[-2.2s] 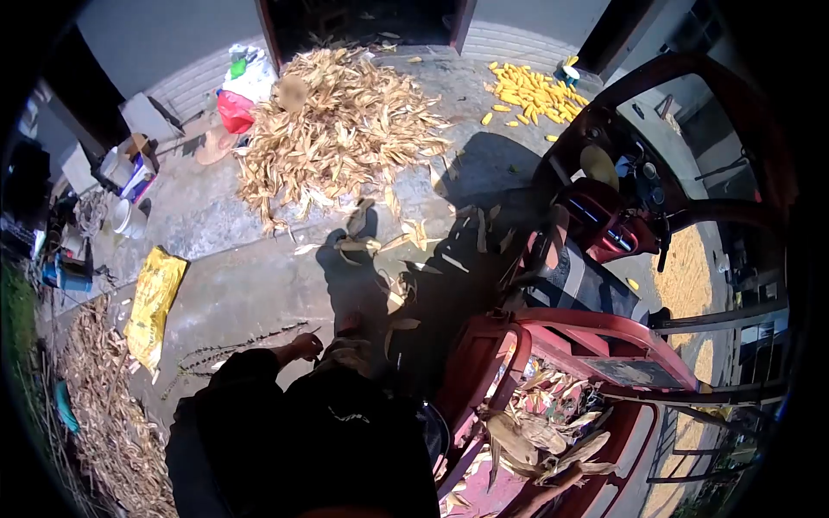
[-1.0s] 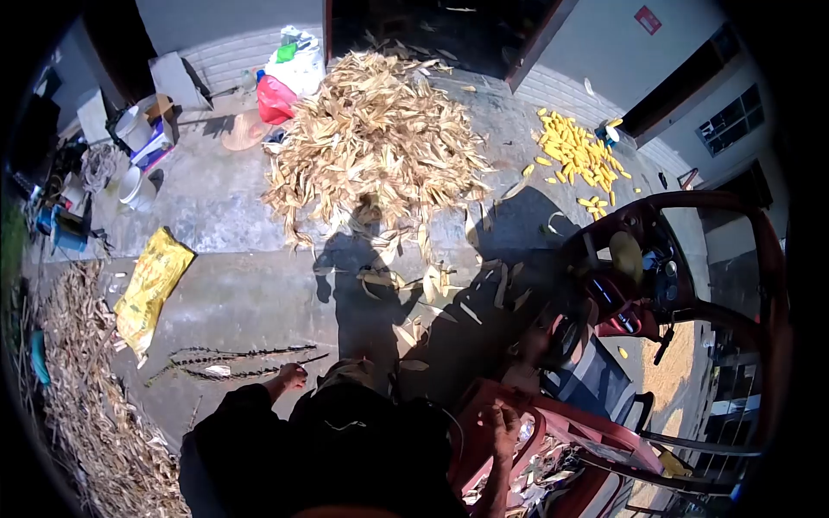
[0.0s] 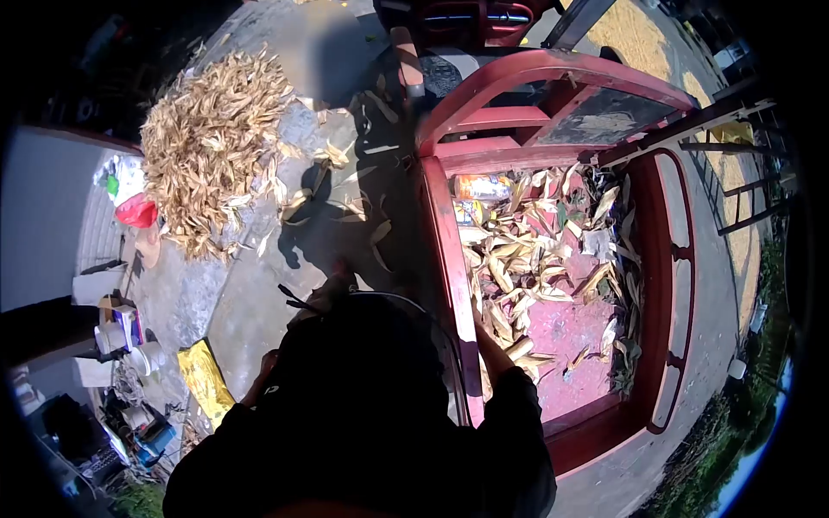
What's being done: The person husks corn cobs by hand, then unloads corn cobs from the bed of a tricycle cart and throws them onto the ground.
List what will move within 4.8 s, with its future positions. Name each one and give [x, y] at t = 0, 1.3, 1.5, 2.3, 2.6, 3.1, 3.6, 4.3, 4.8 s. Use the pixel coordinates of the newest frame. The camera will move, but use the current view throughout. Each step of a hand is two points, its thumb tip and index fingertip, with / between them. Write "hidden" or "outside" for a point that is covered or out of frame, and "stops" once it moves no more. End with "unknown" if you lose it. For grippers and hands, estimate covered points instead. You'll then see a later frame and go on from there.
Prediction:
bunch of unhusked corn cobs: [495, 319] [497, 289] [397, 220] [69, 125] hidden hidden hidden hidden hidden
bunch of unhusked corn cobs: hidden hidden hidden hidden hidden hidden [489, 316] [487, 316] [510, 343]
left hand: [287, 354]/[284, 352] [306, 324]/[306, 326] [305, 351]/[304, 354] [294, 352]/[293, 355] [269, 328]/[268, 329] [260, 280]/[263, 280] [272, 343]/[270, 339] [280, 341]/[280, 340] [301, 352]/[297, 350]
right hand: [461, 303]/[456, 301] [501, 348]/[504, 334] [421, 279]/[422, 264] [171, 164]/[169, 150] [366, 201]/[365, 195] [483, 325]/[508, 310] [463, 329]/[487, 314] [465, 314]/[478, 313] [480, 325]/[484, 324]

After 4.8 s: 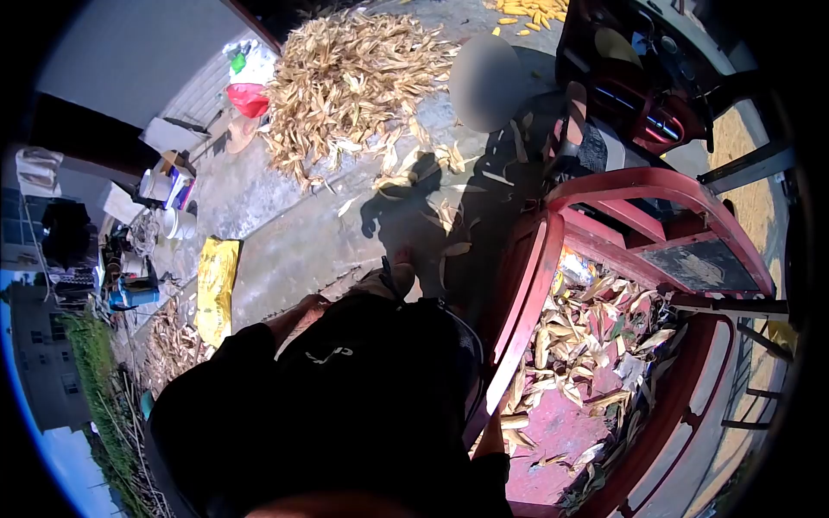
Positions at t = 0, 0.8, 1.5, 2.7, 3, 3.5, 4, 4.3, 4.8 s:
bunch of unhusked corn cobs: [510, 412] [579, 410] [661, 431] outside hidden hidden hidden hidden hidden
bunch of unhusked corn cobs: hidden hidden hidden hidden hidden [560, 345] [560, 345] [568, 327] [553, 338]
left hand: [332, 309]/[329, 304] [342, 271]/[343, 274] [348, 236]/[350, 237] [299, 279]/[303, 279] [316, 282]/[314, 284] [341, 221]/[343, 222] [318, 300]/[319, 298] [306, 310]/[306, 304] [323, 303]/[321, 300]
right hand: [496, 381]/[499, 382] [611, 422]/[607, 418] [680, 418]/[679, 424] outside [409, 173]/[419, 171] [526, 406]/[534, 406] [533, 335]/[562, 319] [528, 339]/[558, 316] [518, 346]/[540, 333]

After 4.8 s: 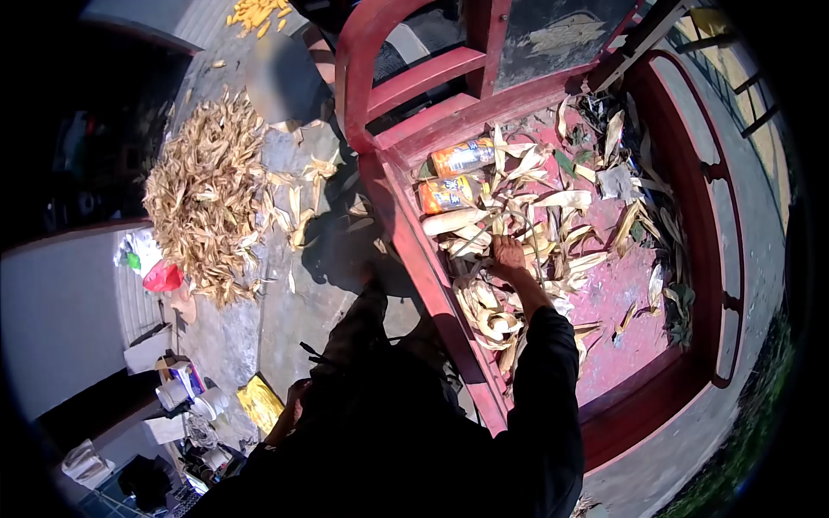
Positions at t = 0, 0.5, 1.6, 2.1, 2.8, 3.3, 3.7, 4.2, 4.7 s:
bunch of unhusked corn cobs: [503, 238] [520, 278] [219, 266] [54, 231] hidden hidden hidden hidden hidden
bunch of unhusked corn cobs: hidden hidden hidden hidden hidden [507, 248] [513, 225] [479, 217] [479, 232]
left hand: [312, 381]/[312, 378] [327, 359]/[326, 354] [309, 343]/[313, 345] [303, 362]/[305, 362] [270, 318]/[269, 321] [320, 209]/[325, 198] [437, 197]/[442, 188] [435, 198]/[440, 190] [434, 198]/[436, 191]
right hand: [489, 268]/[496, 239] [536, 294]/[531, 286] [292, 283]/[323, 279] [45, 202]/[58, 197] [443, 261]/[447, 255] [537, 287]/[536, 289] [506, 239]/[513, 249] [481, 206]/[481, 218] [487, 212]/[496, 211]

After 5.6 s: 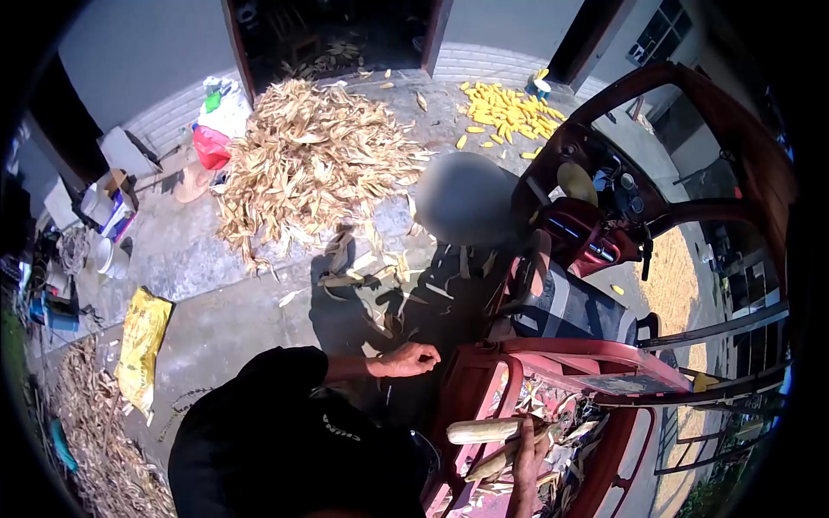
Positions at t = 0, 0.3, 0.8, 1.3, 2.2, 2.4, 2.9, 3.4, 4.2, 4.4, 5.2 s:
bunch of unhusked corn cobs: [499, 440] [454, 162] hidden hidden hidden hidden hidden hidden hidden hidden hidden
bunch of unhusked corn cobs: hidden hidden hidden [460, 514] [459, 499] [458, 497] outside [488, 464] hidden hidden hidden
left hand: [434, 365]/[437, 362] [355, 332]/[356, 327] [309, 349]/[312, 347] [459, 354]/[465, 351] [519, 441]/[523, 443] [517, 439]/[520, 440] [520, 441]/[522, 441] [407, 382]/[411, 378] [363, 353]/[366, 351] [429, 373]/[433, 370] [508, 457]/[514, 459]
right hand: [532, 422]/[526, 423] [468, 141]/[478, 150] [466, 340]/[467, 334] outside [455, 496]/[471, 509] [456, 493]/[472, 505] outside [502, 465]/[494, 454] [504, 413]/[499, 406] [514, 511]/[508, 508] outside

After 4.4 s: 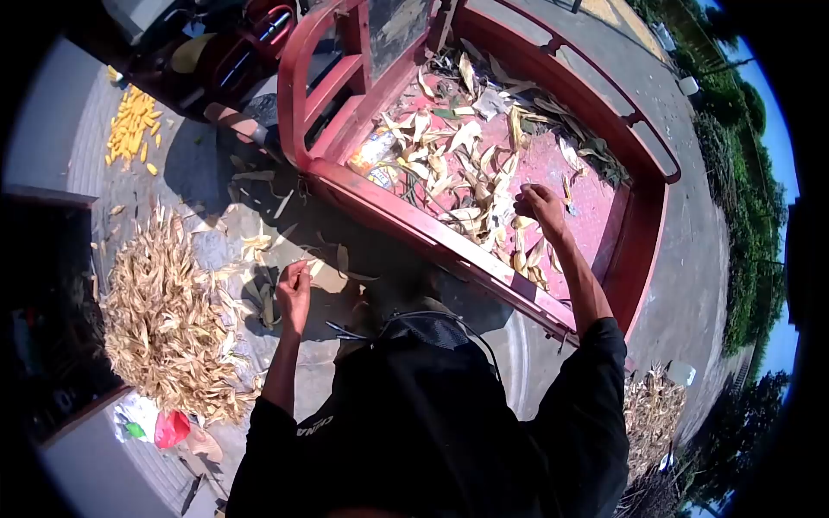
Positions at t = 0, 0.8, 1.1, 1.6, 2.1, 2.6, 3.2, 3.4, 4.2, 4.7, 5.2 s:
bunch of unhusked corn cobs: [528, 262] [531, 262] [529, 261] [575, 225] [508, 191] hidden hidden hidden hidden hidden hidden
left hand: [306, 273]/[305, 267] [430, 192]/[434, 184] [429, 192]/[432, 185] [427, 190]/[429, 184] [368, 246]/[365, 239] [272, 331]/[269, 324] [295, 283]/[294, 277] [340, 229]/[341, 220] [401, 178]/[398, 174] stops
right hand: [521, 191]/[516, 194] [519, 269]/[538, 261] [521, 264]/[537, 260] [598, 216]/[592, 217] [541, 173]/[530, 164] [29, 375]/[19, 301] [486, 196]/[482, 196] [534, 227]/[530, 231] [488, 212]/[501, 190] [501, 228]/[501, 202] [476, 227]/[475, 202]

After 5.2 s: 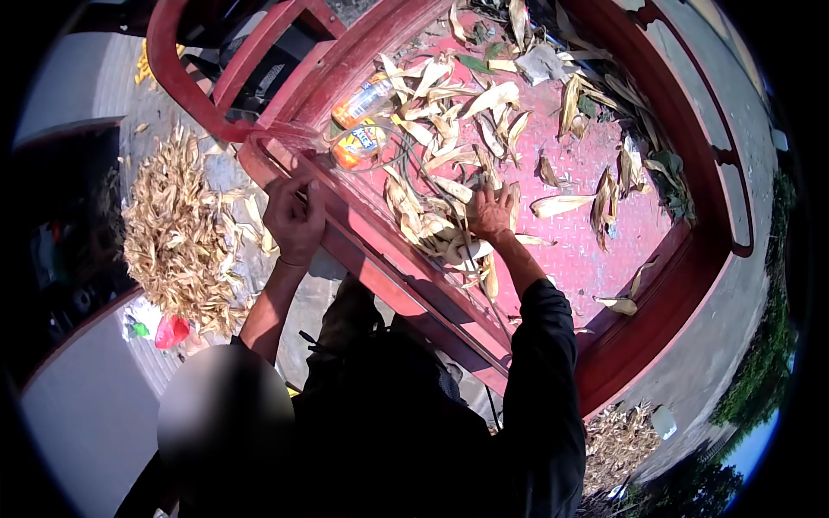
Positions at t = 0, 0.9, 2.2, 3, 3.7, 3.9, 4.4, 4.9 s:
bunch of corn cobs and husks: [477, 207] [462, 208] [543, 258] [259, 260] [58, 345] hidden hidden hidden
left hand: [314, 184]/[310, 181] [305, 189]/[301, 184] [307, 202]/[302, 188] [271, 206]/[307, 196] [77, 344]/[80, 332] [188, 315]/[191, 315] [245, 304]/[250, 302] [297, 343]/[300, 339]
right hand: [473, 222]/[481, 189] [458, 199]/[484, 165] [575, 252]/[550, 224] [232, 255]/[264, 206] [76, 338]/[72, 319] [166, 278]/[170, 268] [508, 244]/[510, 243] [480, 263]/[487, 262]

